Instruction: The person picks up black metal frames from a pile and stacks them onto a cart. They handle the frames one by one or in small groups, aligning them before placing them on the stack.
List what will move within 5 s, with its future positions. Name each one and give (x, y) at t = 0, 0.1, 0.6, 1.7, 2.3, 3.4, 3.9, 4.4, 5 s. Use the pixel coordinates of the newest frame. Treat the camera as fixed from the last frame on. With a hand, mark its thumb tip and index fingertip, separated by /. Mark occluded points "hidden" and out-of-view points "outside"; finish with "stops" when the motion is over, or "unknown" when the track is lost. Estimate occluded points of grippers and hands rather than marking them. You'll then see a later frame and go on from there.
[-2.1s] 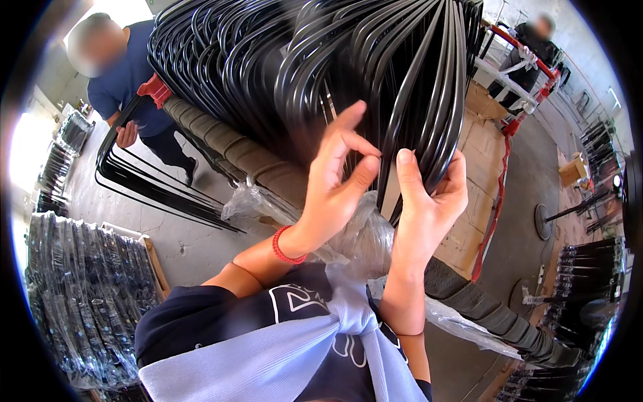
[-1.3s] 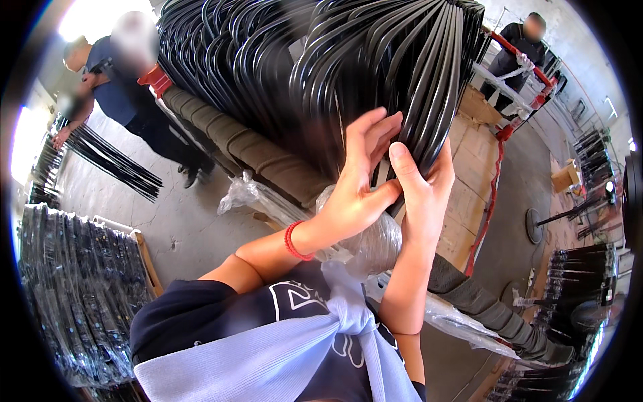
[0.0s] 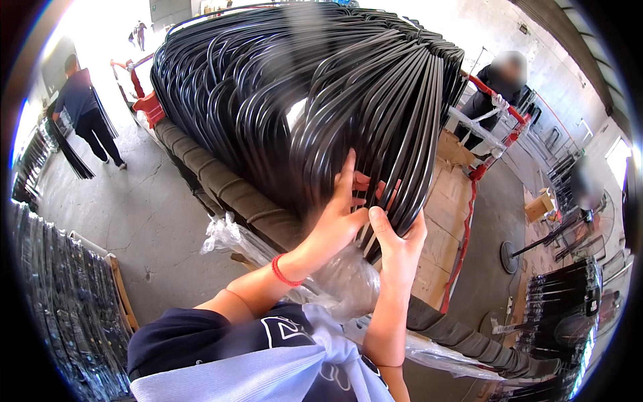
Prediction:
bunch of black U-shaped metal frames: (411, 166) (405, 165) (429, 164) (409, 128) stops
left hand: (370, 210)/(350, 155) (372, 213)/(349, 156) (373, 237)/(376, 213) (351, 307)/(347, 302) outside (361, 394)/(371, 394) unknown
right hand: (371, 207)/(390, 188) (370, 206)/(388, 189) (394, 225)/(437, 189) (386, 289)/(438, 275) outside unknown

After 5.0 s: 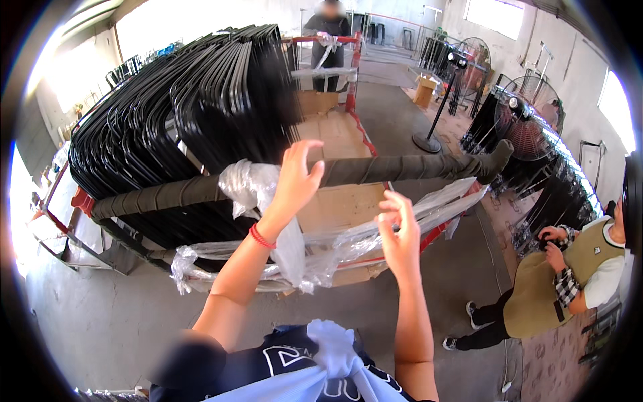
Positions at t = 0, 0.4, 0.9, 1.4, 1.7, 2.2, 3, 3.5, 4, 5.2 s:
left hand: (320, 164)/(321, 145) (314, 163)/(314, 148) (268, 158)/(265, 148) (283, 165)/(274, 154) (288, 169)/(274, 154) (291, 172)/(276, 156) (288, 177)/(271, 156) (267, 167)/(262, 155) (265, 167)/(263, 156) (243, 134)/(231, 107)
right hand: (383, 217)/(389, 194) (389, 212)/(392, 189) (371, 117)/(385, 82) (372, 124)/(387, 86) (372, 124)/(382, 84) (363, 140)/(371, 101) (337, 181)/(345, 142) (335, 180)/(338, 146) (336, 178)/(337, 145) (238, 141)/(254, 112)

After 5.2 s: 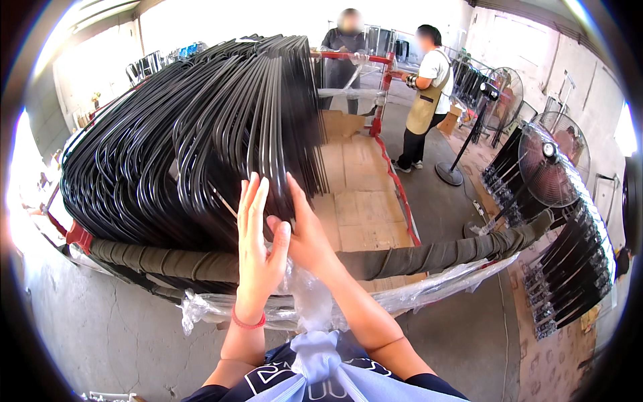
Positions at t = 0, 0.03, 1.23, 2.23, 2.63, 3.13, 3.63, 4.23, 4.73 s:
bunch of black U-shaped metal frames: (271, 146) (271, 145) (264, 147) (277, 155) (286, 161) stops
right hand: (270, 221)/(290, 177) (269, 221)/(290, 176) (273, 220)/(284, 178) (273, 218)/(279, 214) (281, 214)/(281, 205) (284, 213)/(286, 208) (293, 217)/(295, 194) (299, 211)/(299, 207) (297, 212)/(300, 214)

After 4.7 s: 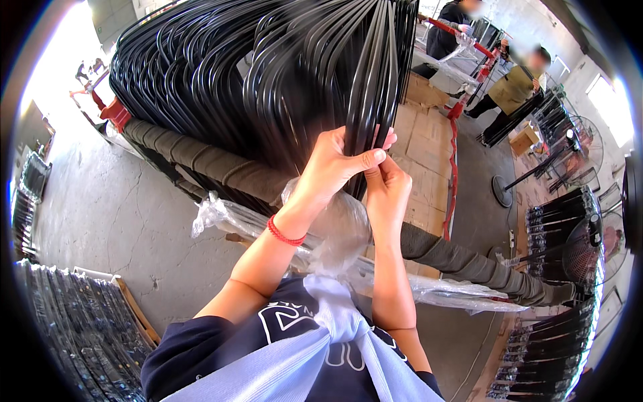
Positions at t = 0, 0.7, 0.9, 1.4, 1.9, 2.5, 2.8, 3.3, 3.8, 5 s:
bunch of black U-shaped metal frames: (373, 95) (366, 88) (367, 85) (367, 76) (368, 78) (365, 86) (370, 45) (365, 48) (360, 43) hidden
left hand: (384, 152)/(384, 131) (380, 156)/(373, 151) (376, 155)/(371, 154) (383, 155)/(368, 140) (380, 152)/(366, 141) (375, 156)/(368, 146) (369, 161)/(363, 134) (375, 161)/(362, 131) (378, 156)/(352, 129) (139, 319)/(138, 314)
right hand: (367, 155)/(368, 159) (356, 165)/(364, 146) (352, 167)/(359, 149) (362, 183)/(374, 148) (355, 185)/(371, 147) (376, 144)/(391, 105) (321, 69)/(333, 38) (333, 82)/(331, 66) (339, 77)/(342, 63) (142, 266)/(139, 263)

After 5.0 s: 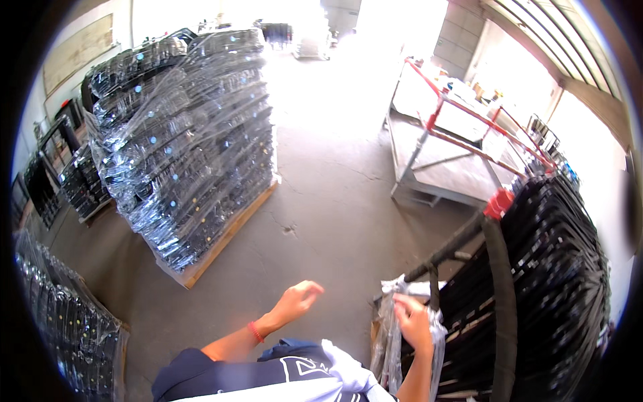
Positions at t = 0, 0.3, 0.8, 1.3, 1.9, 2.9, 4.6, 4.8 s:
left hand: (315, 295)/(320, 292) (300, 266)/(304, 265) (341, 174)/(343, 175) (322, 124)/(325, 125) (384, 80)/(384, 83) (373, 59)/(376, 59) (366, 30)/(364, 27) (357, 41)/(356, 40)
right hand: (398, 308)/(396, 299) (386, 307)/(385, 303) (377, 159)/(373, 156) (369, 122)/(365, 119) (381, 83)/(380, 84) (375, 76)/(373, 77) (380, 33)/(380, 32) (372, 38)/(371, 38)

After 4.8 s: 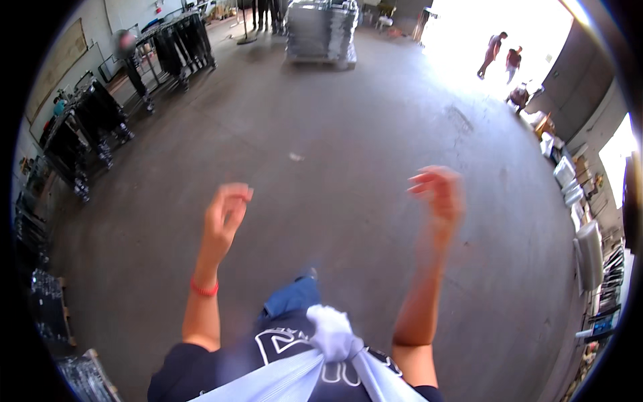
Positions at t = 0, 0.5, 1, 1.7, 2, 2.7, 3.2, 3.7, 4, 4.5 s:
left hand: (236, 214)/(236, 200) (328, 101)/(331, 100) (386, 90)/(388, 90) (373, 45)/(373, 44) (388, 42)/(390, 43) (354, 33)/(353, 34) (378, 17)/(379, 15) (369, 11)/(366, 8) (361, 11)/(358, 8) (370, 3)/(369, 0)
right hand: (432, 184)/(426, 175) (409, 157)/(405, 154) (440, 112)/(438, 109) (404, 52)/(403, 52) (404, 55)/(404, 56) (385, 27)/(384, 27) (396, 26)/(395, 26) (387, 13)/(386, 12) (374, 9)/(373, 8) (377, 8)/(377, 8)

